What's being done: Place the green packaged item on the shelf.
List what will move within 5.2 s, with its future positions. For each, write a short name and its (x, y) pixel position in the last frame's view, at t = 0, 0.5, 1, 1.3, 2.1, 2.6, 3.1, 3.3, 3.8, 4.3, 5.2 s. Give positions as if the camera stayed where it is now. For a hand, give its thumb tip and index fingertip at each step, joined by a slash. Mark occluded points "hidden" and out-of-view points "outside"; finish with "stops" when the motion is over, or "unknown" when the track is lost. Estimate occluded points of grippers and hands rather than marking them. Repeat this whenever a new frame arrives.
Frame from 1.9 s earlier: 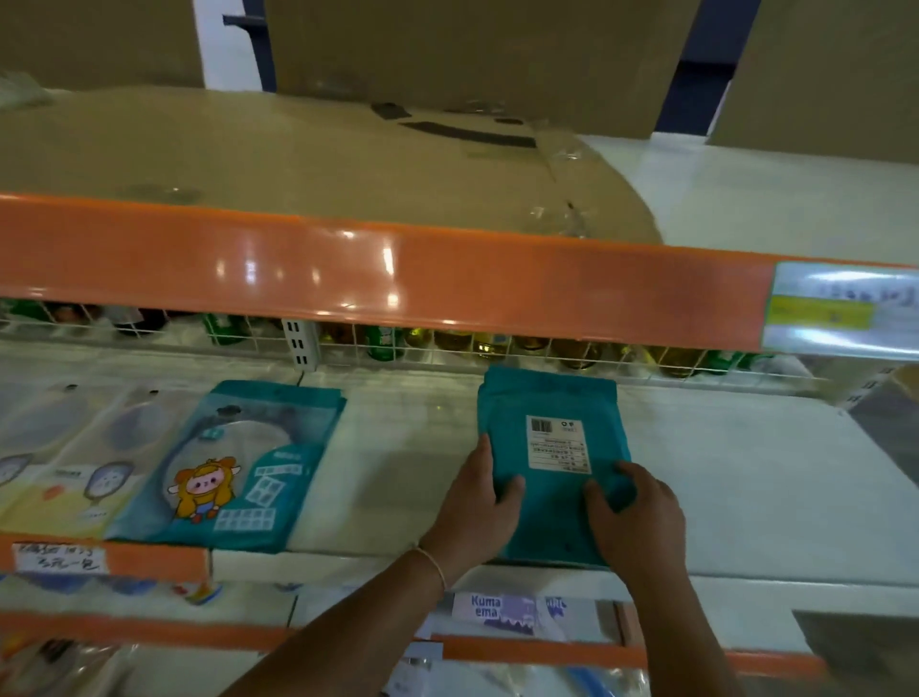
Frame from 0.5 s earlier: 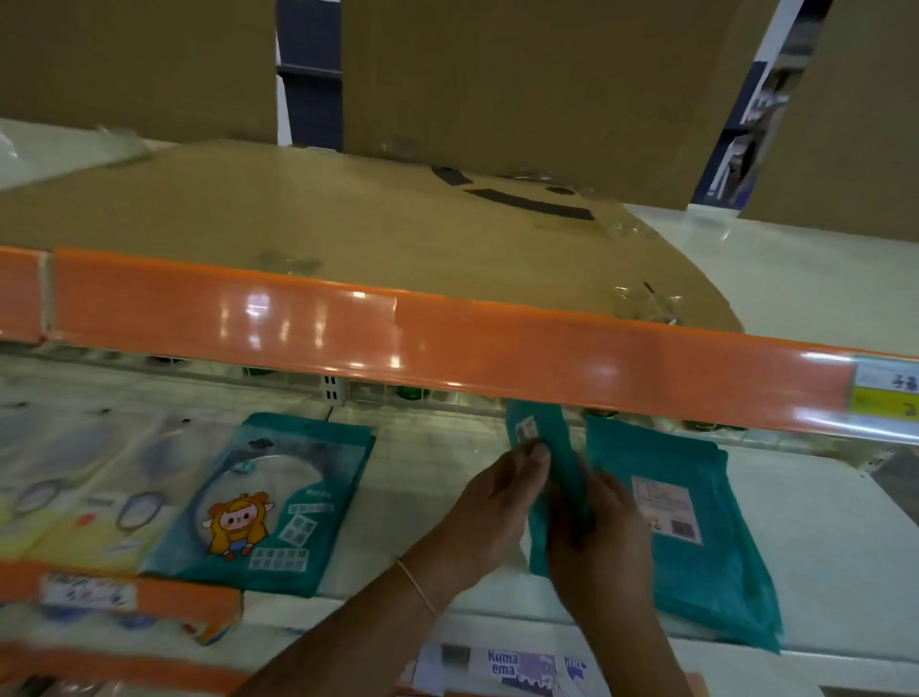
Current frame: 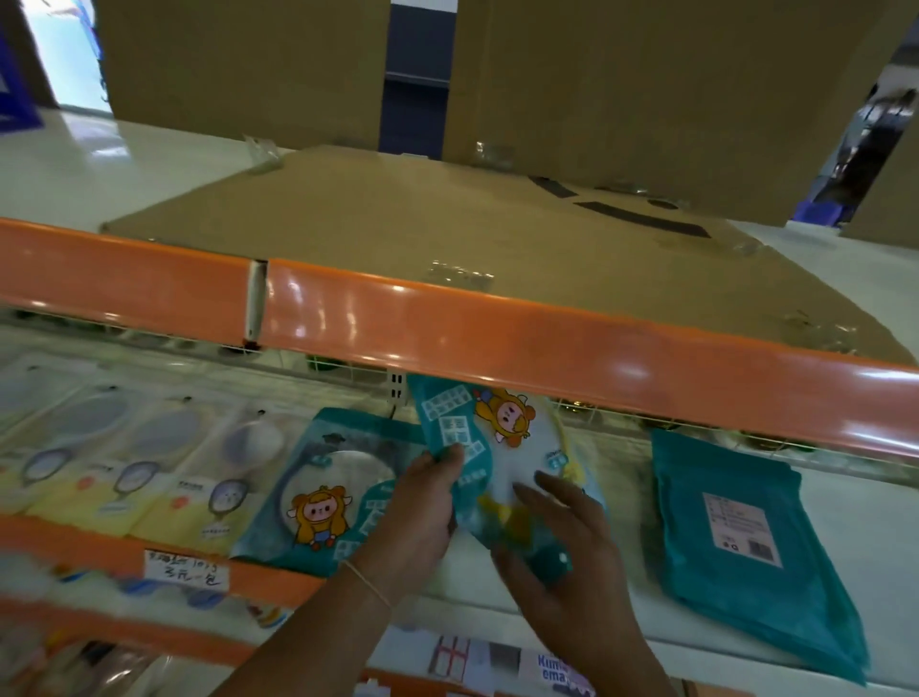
teal packet with yellow-rimmed mirror: (505, 469) (448, 522) (418, 615) (473, 617) (540, 507) (499, 528) (486, 521) stops
left hand: (461, 449)/(477, 448) (377, 474)/(397, 472) (443, 538)/(456, 439) (480, 544)/(453, 523) (485, 486)/(452, 452) (407, 505)/(399, 490) (404, 509)/(404, 483) (404, 510)/(403, 486) (481, 494)/(474, 460) (703, 545)/(689, 502) (742, 554)/(708, 495)
right hand: (504, 546)/(513, 488) (509, 510)/(490, 507) (472, 542)/(462, 554) (508, 530)/(494, 494) (563, 535)/(568, 528) (543, 553)/(553, 561) (496, 562)/(520, 534) (489, 564)/(515, 532) (552, 541)/(569, 533) (772, 553)/(803, 554) (799, 544)/(789, 539)

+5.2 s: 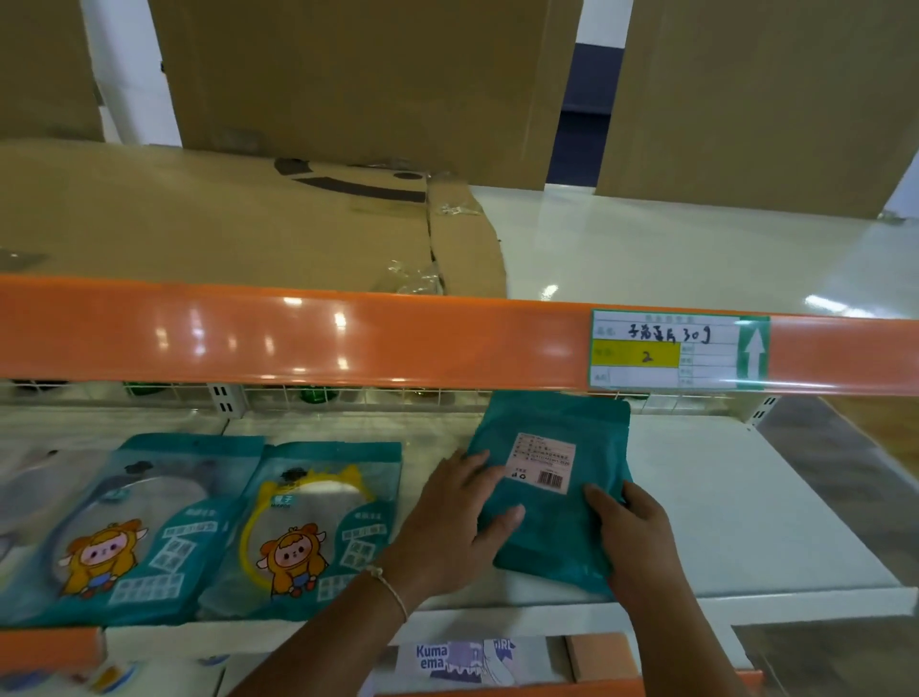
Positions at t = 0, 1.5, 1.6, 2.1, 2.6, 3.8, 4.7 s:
teal packet with orange-rimmed mirror: (553, 486) (262, 529) (274, 536) (368, 503) (452, 519) (467, 518) (452, 528)
left hand: (522, 507)/(507, 456) (150, 510)/(182, 506) (177, 536)/(197, 529) (308, 504)/(306, 501) (405, 520)/(403, 519) (369, 568)/(362, 544) (365, 560)/(364, 518)
right hand: (585, 487)/(579, 484) (340, 520)/(327, 536) (356, 517)/(340, 532) (444, 495)/(450, 482) (507, 464)/(499, 480) (408, 534)/(438, 482) (398, 543)/(431, 492)

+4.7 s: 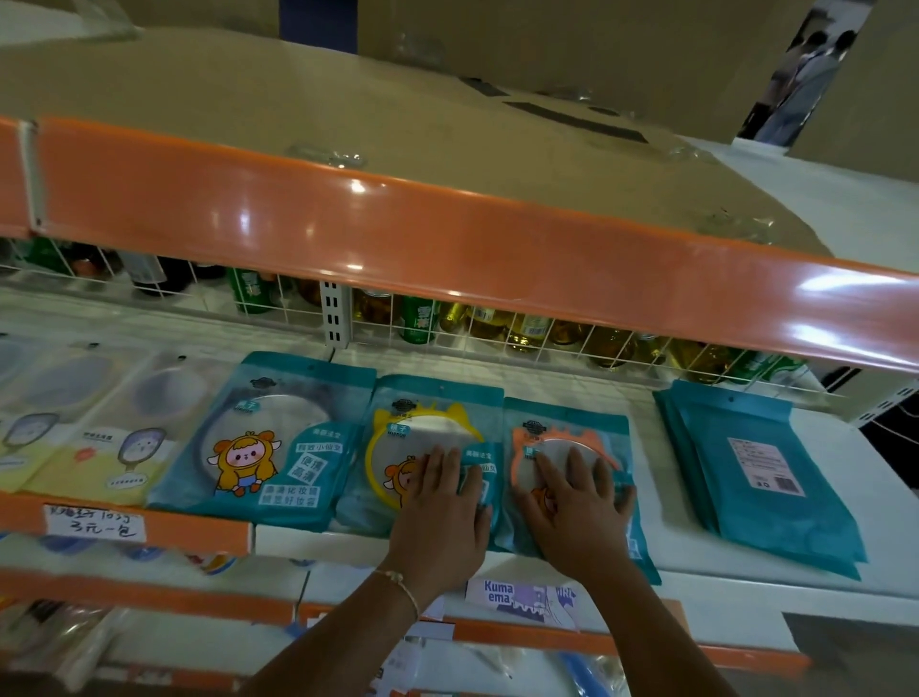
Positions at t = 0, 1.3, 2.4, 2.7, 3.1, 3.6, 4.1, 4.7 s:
teal packet with orange-rimmed mirror: (572, 484) (593, 498) (593, 498) (593, 498) (593, 498) (593, 498) hidden hidden
teal packet with orange-rimmed mirror: (765, 477) (799, 477) (665, 444) (497, 408) (435, 441) (477, 480) (560, 488) (588, 487)
left hand: (488, 502)/(475, 461) (772, 510)/(747, 464) (600, 538)/(624, 432) (477, 438)/(481, 424) (414, 452)/(429, 446) (406, 478)/(416, 479) (504, 471)/(495, 471) (520, 488)/(509, 479)
right hand: (525, 491)/(540, 446) (810, 489)/(836, 489) (698, 440)/(683, 437) (602, 429)/(558, 448) (502, 459)/(508, 492) (554, 455)/(537, 463) (607, 506)/(620, 455) (631, 495)/(633, 462)

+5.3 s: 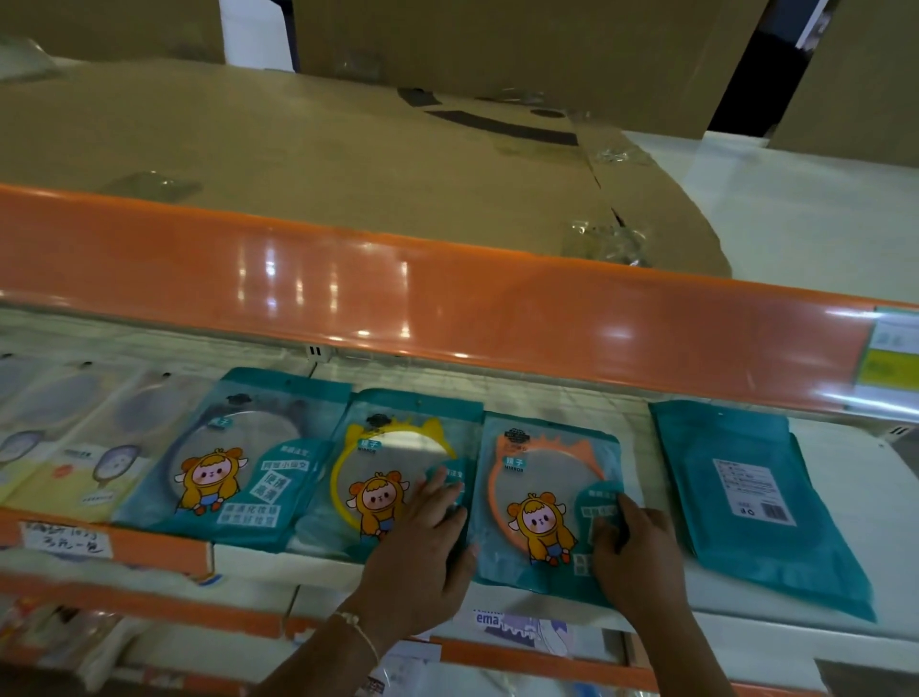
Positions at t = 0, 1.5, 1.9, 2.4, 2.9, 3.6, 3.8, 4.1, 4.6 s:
teal packet with orange-rimmed mirror: (549, 506) (551, 506) (588, 517) stops
teal packet with gray-rimmed mirror: (754, 503) (754, 503) (754, 503) (742, 497) (748, 505) (754, 472) (611, 422) (541, 455) (484, 500)
left hand: (477, 539)/(464, 506) (492, 552)/(474, 488) (608, 507)/(591, 463) (779, 564)/(759, 502) (783, 572)/(765, 510) (670, 518)/(710, 450) (612, 436)/(618, 440) (513, 468)/(516, 467) (398, 501)/(404, 504)
right hand: (606, 520)/(614, 499) (551, 521)/(571, 485) (682, 509)/(687, 541) (837, 545)/(846, 527) (841, 545)/(836, 547) (858, 497)/(835, 514) (753, 487)/(709, 509) (599, 502)/(584, 505) (523, 511)/(515, 520)

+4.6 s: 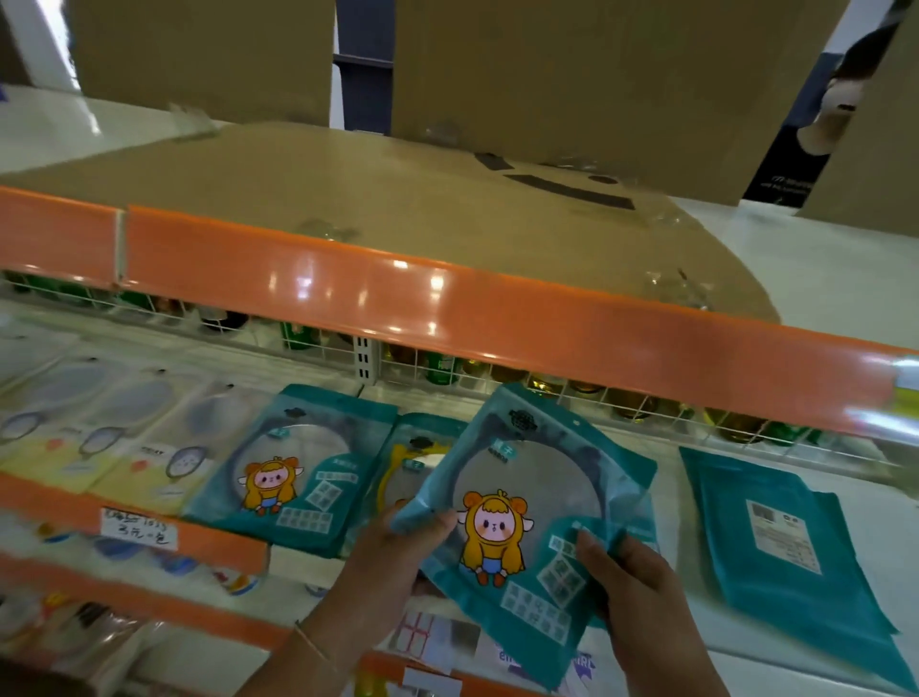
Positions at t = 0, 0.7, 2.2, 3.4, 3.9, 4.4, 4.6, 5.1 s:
teal packet with gray-rimmed mirror: (527, 525) (459, 492) (315, 471) (314, 470) (313, 468) (316, 453) stops
left hand: (457, 513)/(458, 518) (373, 494)/(383, 505) (209, 469)/(226, 448) (217, 484)/(232, 451) (212, 481)/(229, 442) (243, 465)/(272, 428) (331, 509)/(353, 461) (592, 609)/(579, 535)
right hand: (571, 533)/(562, 543) (487, 513)/(491, 491) (327, 467)/(351, 461) (326, 475)/(365, 462) (331, 474)/(366, 464) (391, 498)/(415, 489) (437, 534)/(466, 514) (632, 633)/(641, 594)

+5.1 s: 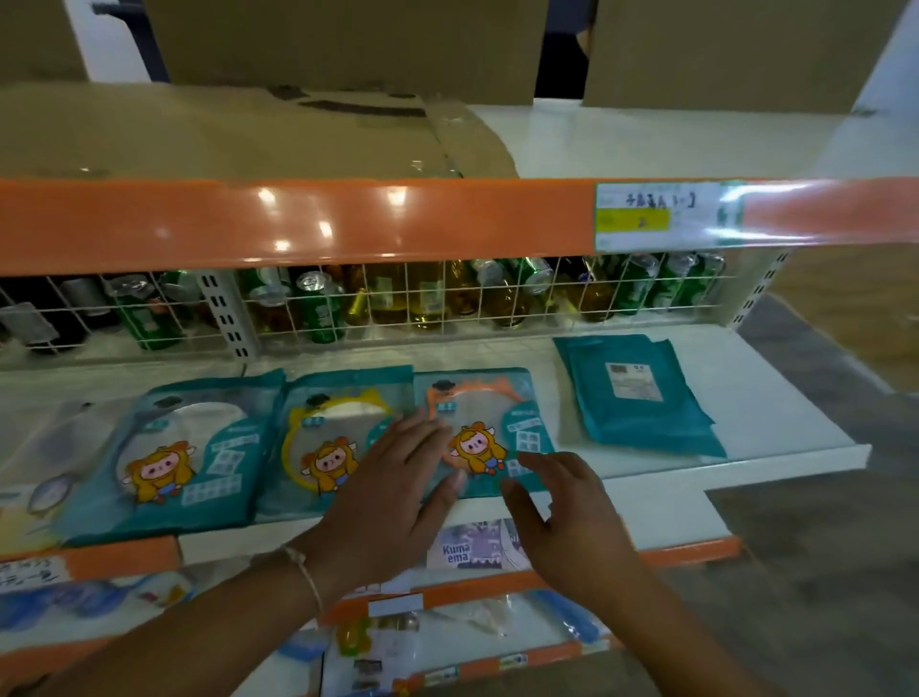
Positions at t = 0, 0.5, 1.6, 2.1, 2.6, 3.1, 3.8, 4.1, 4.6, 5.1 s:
teal packet with yellow-rimmed mirror: (636, 392) (636, 392) (644, 378) (638, 352) (671, 382) (640, 361) (478, 421) (426, 414) (358, 437) (355, 443)
left hand: (461, 470)/(452, 423) (573, 425)/(572, 379) (675, 406)/(661, 351) (635, 352)/(641, 367) (649, 376)/(652, 373) (629, 364)/(609, 370) (435, 385)/(435, 384) (274, 381)/(289, 388) (242, 432)/(237, 418) (241, 426)/(243, 398)
right hand: (505, 481)/(514, 453) (598, 442)/(605, 425) (714, 386)/(711, 369) (734, 385)/(694, 401) (831, 350)/(765, 350) (705, 371)/(689, 357) (540, 422)/(541, 383) (459, 423)/(458, 390) (372, 435)/(389, 402) (373, 442)/(390, 434)

